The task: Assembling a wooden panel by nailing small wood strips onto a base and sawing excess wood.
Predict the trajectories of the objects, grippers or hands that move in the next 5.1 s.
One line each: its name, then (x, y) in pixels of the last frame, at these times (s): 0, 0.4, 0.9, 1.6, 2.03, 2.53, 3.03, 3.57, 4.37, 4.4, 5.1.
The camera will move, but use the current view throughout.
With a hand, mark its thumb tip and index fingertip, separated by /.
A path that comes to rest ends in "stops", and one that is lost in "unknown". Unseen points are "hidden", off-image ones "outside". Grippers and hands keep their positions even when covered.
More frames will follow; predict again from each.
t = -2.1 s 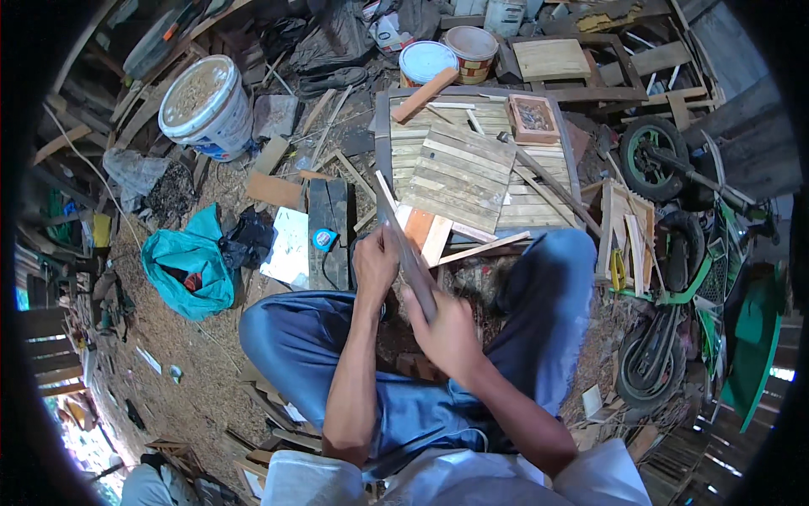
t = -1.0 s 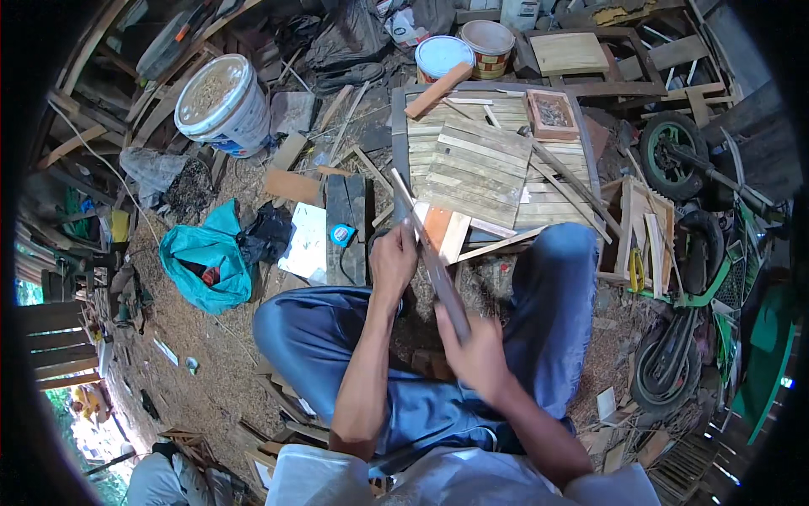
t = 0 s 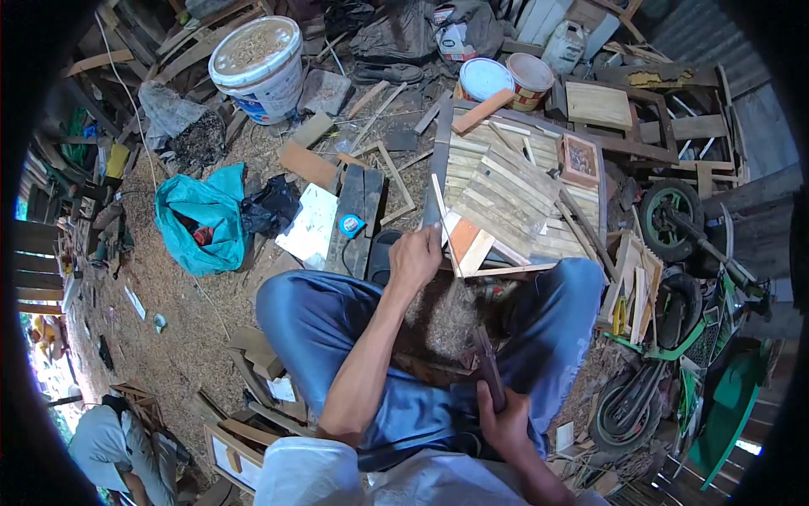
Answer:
hand saw with brown handle: (480, 342) (465, 330) (462, 302) (483, 311) (480, 298) (464, 282) (462, 285) (459, 290) (445, 291) (455, 310) (434, 259)
slatted wooden panel with protruding edge strips: (498, 206) (481, 206) (483, 203) (481, 192) (479, 189) (481, 193) (482, 190) (481, 193) (470, 197) stops
left hand: (437, 223)/(431, 239) (417, 219)/(414, 233) (418, 210)/(421, 220) (414, 196)/(422, 208) (415, 203)/(416, 209) (419, 219)/(417, 226) (420, 223)/(420, 229) (419, 225)/(420, 232) (416, 225)/(416, 238) stops
right hand: (476, 383)/(481, 376) (468, 377)/(474, 392) (489, 360)/(491, 384) (510, 364)/(505, 370) (497, 347)/(499, 355) (488, 336)/(493, 350) (483, 340)/(487, 358) (477, 343)/(478, 353) (454, 335)/(457, 331) (463, 356)/(465, 347) (440, 292)/(446, 312)

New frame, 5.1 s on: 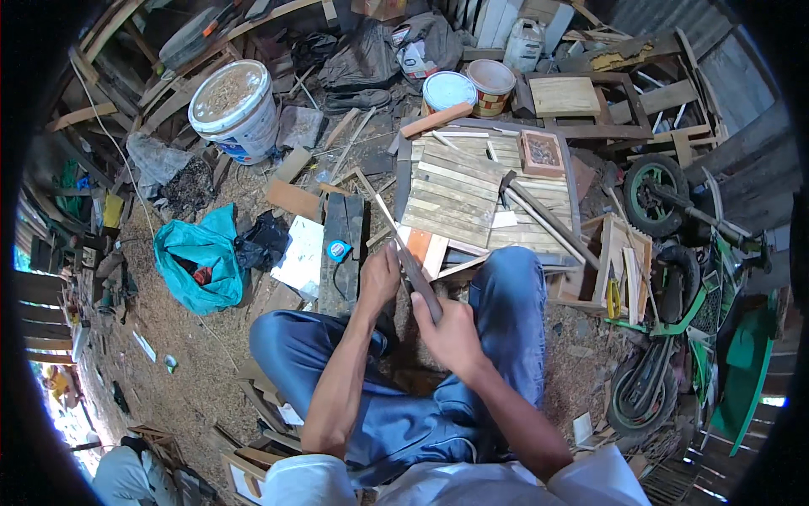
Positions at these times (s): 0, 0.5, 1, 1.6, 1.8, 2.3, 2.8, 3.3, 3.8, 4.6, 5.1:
hand saw with brown handle: (412, 269) (424, 300) (446, 323) (404, 263) (448, 321) (421, 289) (398, 260) (405, 270) (414, 264) (432, 233) (454, 301)
left hand: (394, 244)/(397, 255) (391, 242)/(395, 256) (399, 243)/(400, 254) (394, 245)/(398, 254) (398, 244)/(399, 256) (392, 246)/(395, 255) (392, 250)/(397, 260) (397, 267)/(395, 270) (393, 245)/(395, 254) (399, 236)/(398, 255) (401, 237)/(403, 256)
right hand: (420, 299)/(430, 318) (436, 346)/(438, 341) (463, 371)/(463, 353) (416, 296)/(421, 304) (464, 371)/(460, 362) (429, 328)/(431, 325) (402, 283)/(412, 291) (409, 299)/(421, 312) (418, 291)/(426, 303) (462, 293)/(464, 318) (485, 354)/(489, 373)

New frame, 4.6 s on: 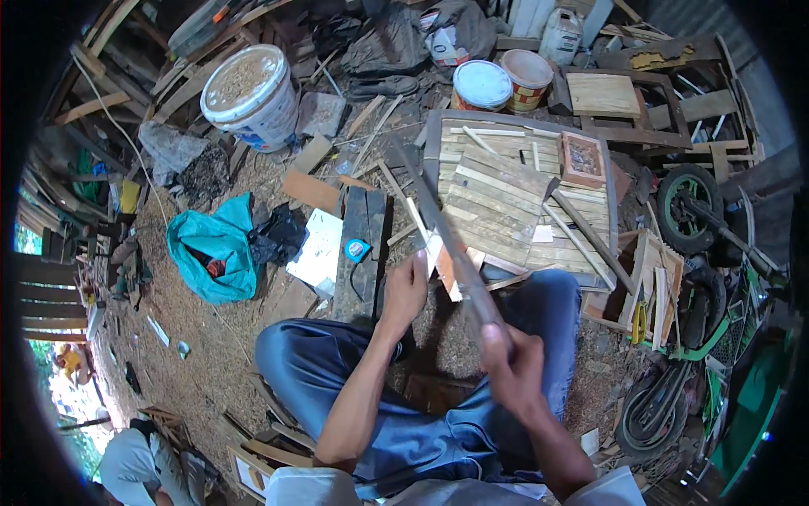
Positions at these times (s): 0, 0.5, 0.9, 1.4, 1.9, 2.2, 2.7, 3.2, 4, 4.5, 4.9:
hand saw with brown handle: (455, 253) (473, 328) (474, 335) (476, 330) (475, 333) (464, 316) (451, 306) (440, 277) (455, 305) (448, 283) (451, 292)
left hand: (418, 248)/(417, 266) (420, 249)/(423, 267) (422, 248)/(427, 266) (423, 247)/(428, 264) (424, 247)/(428, 265) (426, 247)/(429, 263) (423, 244)/(427, 259) (426, 245)/(429, 263) (427, 245)/(429, 266) (428, 241)/(431, 256) (425, 238)/(428, 252)
right hand: (483, 326)/(483, 349) (501, 390)/(503, 406) (497, 395)/(503, 414) (503, 395)/(508, 413) (498, 396)/(504, 413) (479, 366)/(489, 381) (464, 350)/(475, 370) (454, 306)/(466, 333) (475, 355)/(488, 378) (474, 321)/(485, 343) (460, 342)/(469, 347)

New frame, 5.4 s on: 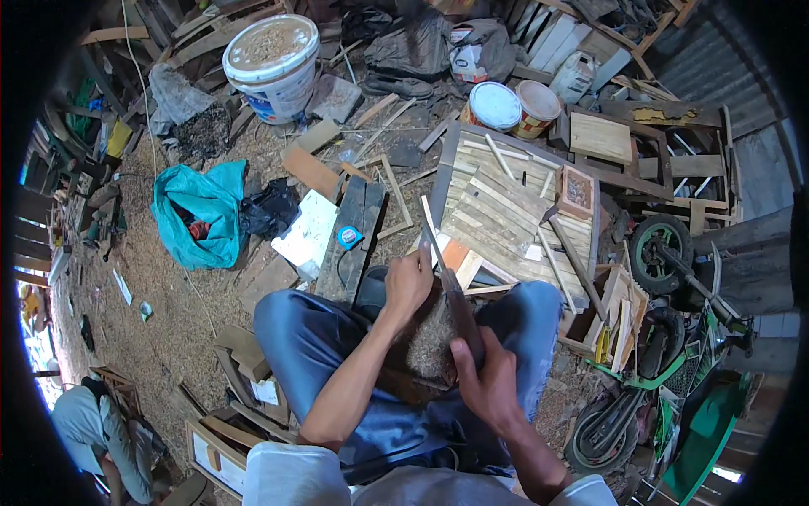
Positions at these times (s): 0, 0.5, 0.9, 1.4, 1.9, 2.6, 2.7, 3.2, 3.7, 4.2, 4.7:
hand saw with brown handle: (453, 288) (455, 296) (465, 300) (466, 296) (456, 282) (452, 279) (457, 298) (451, 284) (444, 260) (440, 257) (431, 274)
left hand: (425, 241)/(423, 260) (426, 237)/(426, 257) (422, 234)/(423, 257) (428, 239)/(429, 254) (429, 241)/(430, 258) (427, 233)/(425, 252) (427, 233)/(424, 250) (429, 235)/(426, 254) (432, 242)/(431, 262) (424, 237)/(420, 257) (410, 232)/(409, 253)
right hand: (453, 339)/(465, 343) (455, 354)/(466, 360) (486, 365)/(495, 369) (496, 349)/(497, 376) (478, 326)/(478, 349) (470, 322)/(470, 335) (478, 357)/(479, 363) (467, 328)/(467, 336) (464, 303)/(466, 318) (452, 296)/(454, 313) (431, 302)/(436, 313)

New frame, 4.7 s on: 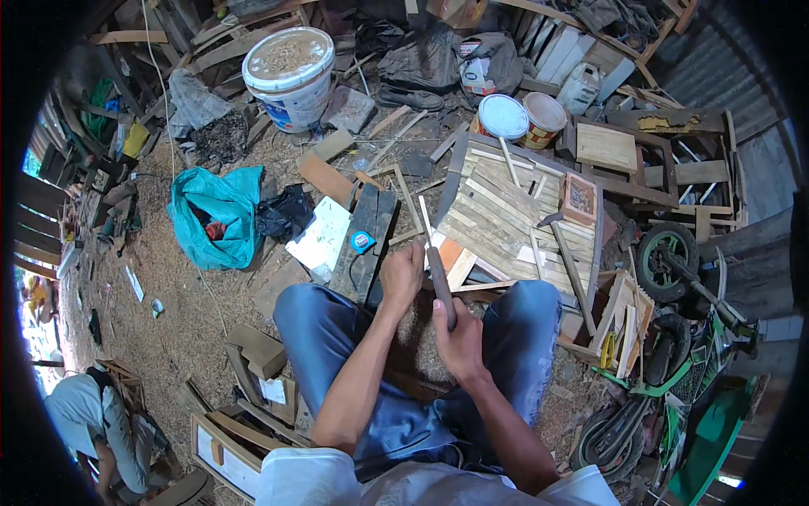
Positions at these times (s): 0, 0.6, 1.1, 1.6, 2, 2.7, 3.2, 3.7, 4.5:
hand saw with brown handle: (437, 272) (445, 286) (439, 269) (455, 279) (458, 305) (428, 261) (526, 189) (544, 193) (548, 214)
small pale wood strip: hidden hidden hidden hidden hidden hidden (399, 242) (404, 222) (469, 253)
left hand: (418, 234)/(417, 255) (422, 240)/(424, 258) (427, 248)/(430, 259) (424, 242)/(427, 259) (422, 242)/(424, 261) (415, 240)/(416, 260) (393, 220)/(392, 237) (405, 219)/(404, 218) (460, 252)/(451, 248)
right hand: (437, 299)/(442, 310) (467, 336)/(471, 350) (460, 313)/(465, 325) (483, 335)/(487, 352) (486, 359)/(491, 374) (447, 296)/(452, 312) (548, 232)/(540, 245) (541, 229)/(550, 224) (486, 257)/(487, 245)

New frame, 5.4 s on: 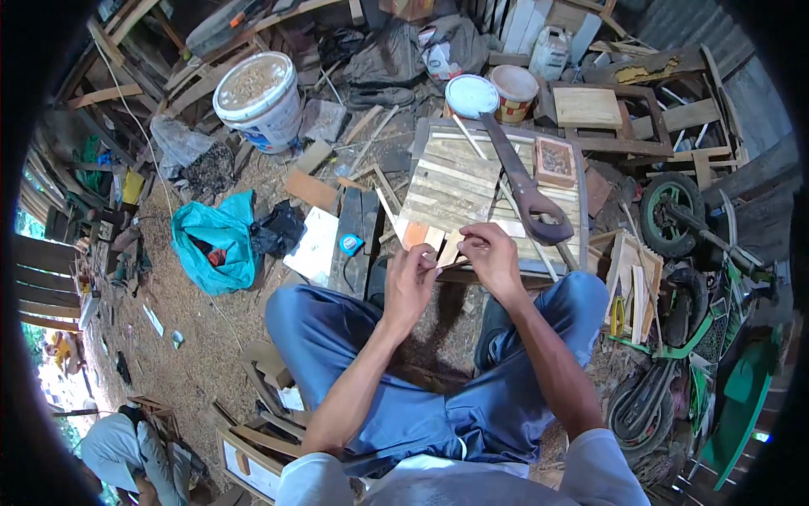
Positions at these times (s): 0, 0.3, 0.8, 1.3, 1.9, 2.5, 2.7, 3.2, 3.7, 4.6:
left hand: (434, 266)/(427, 247) (435, 271)/(429, 251) (433, 272)/(431, 266) (432, 275)/(434, 264) (431, 274)/(429, 271) (417, 277)/(403, 251) (395, 283)/(389, 255) (428, 277)/(421, 257) (428, 268)/(389, 249) (408, 243)/(408, 247)
right hand: (461, 245)/(464, 228) (455, 264)/(457, 240) (458, 263)/(458, 241) (458, 264)/(457, 239) (459, 264)/(458, 241) (451, 271)/(456, 245) (449, 270)/(455, 245) (448, 269)/(452, 246) (480, 234)/(487, 218) (509, 234)/(510, 221)

